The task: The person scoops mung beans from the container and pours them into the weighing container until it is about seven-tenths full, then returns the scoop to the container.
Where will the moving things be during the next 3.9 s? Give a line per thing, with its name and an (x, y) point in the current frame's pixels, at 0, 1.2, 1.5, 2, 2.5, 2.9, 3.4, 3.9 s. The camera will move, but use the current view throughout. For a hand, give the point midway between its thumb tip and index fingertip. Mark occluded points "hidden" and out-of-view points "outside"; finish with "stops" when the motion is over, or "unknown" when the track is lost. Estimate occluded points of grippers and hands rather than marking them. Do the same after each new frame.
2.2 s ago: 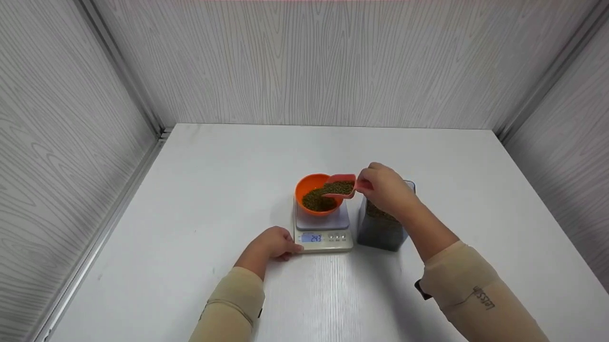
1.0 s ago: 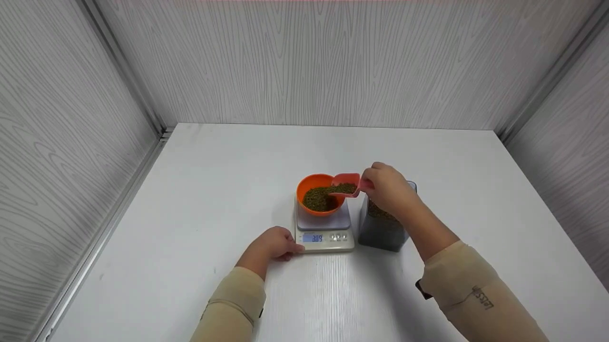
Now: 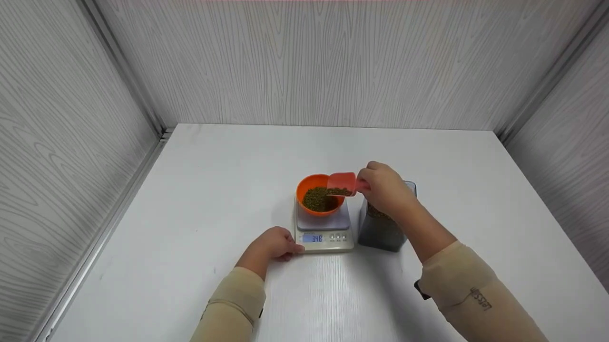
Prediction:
red plastic scoop: (343, 184) (337, 189) (340, 186) (386, 174) (391, 199) hidden hidden hidden
right hand: (355, 182) (348, 181) (353, 179) (402, 168) (402, 186) (393, 189) (393, 197) (394, 201)

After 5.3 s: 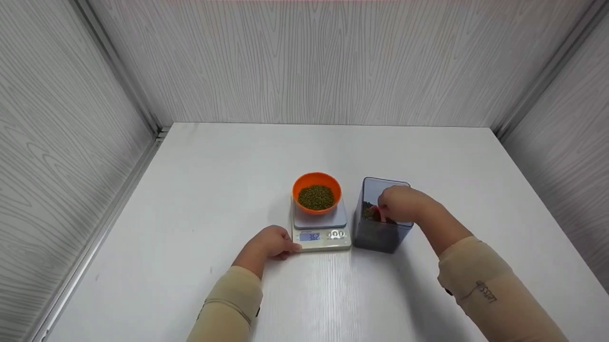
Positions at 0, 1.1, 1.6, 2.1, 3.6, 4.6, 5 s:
red plastic scoop: (382, 213) (376, 210) (378, 205) (381, 205) (389, 204) (388, 189) (372, 183)
right hand: (380, 210) (379, 201) (384, 195) (393, 198) (406, 201) (405, 187) (390, 182)

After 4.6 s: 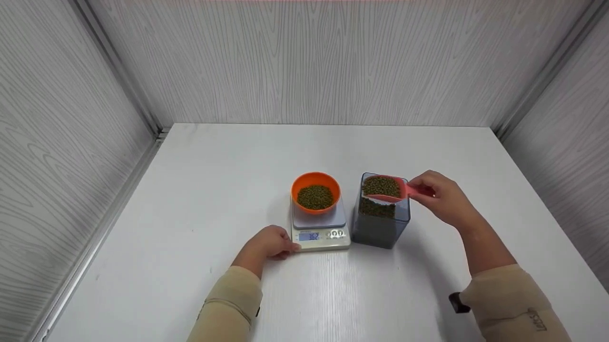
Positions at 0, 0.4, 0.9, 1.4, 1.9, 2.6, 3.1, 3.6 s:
red plastic scoop: (386, 188) (371, 183) (353, 180) (346, 183) (346, 184) (347, 182) (345, 182) (342, 181)
right hand: (403, 187) (389, 182) (368, 179) (361, 180) (360, 180) (361, 178) (359, 177) (356, 175)

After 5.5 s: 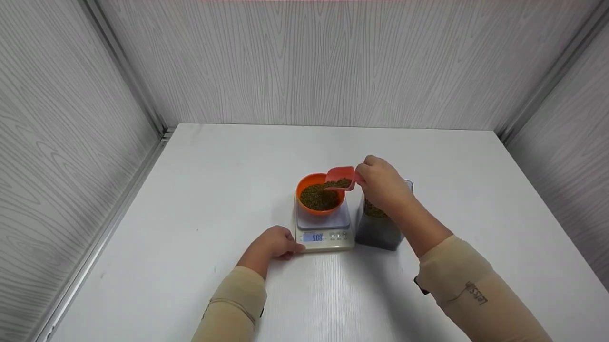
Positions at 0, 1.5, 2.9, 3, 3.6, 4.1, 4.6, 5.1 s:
red plastic scoop: (341, 179) (359, 173) (386, 210) (386, 210) (389, 207) (394, 207) (391, 212) (383, 210)
right hand: (354, 174) (374, 168) (394, 198) (394, 198) (396, 195) (400, 193) (394, 201) (384, 206)

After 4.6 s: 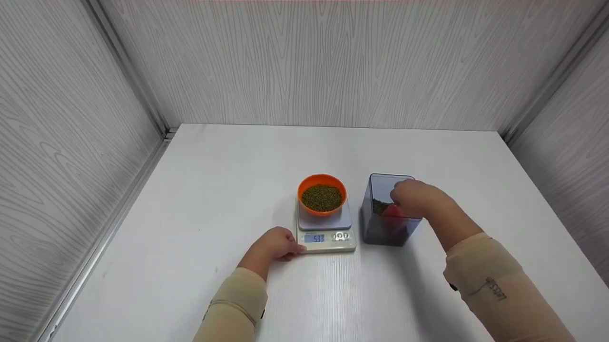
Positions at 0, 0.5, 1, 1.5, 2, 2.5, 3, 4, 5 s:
red plastic scoop: (393, 214) (385, 211) (385, 210) (384, 211) (381, 207) (385, 205) (386, 205) (393, 204) (378, 188)
right hand: (396, 202) (386, 207) (387, 207) (386, 208) (389, 202) (401, 201) (405, 202) (411, 203) (396, 187)

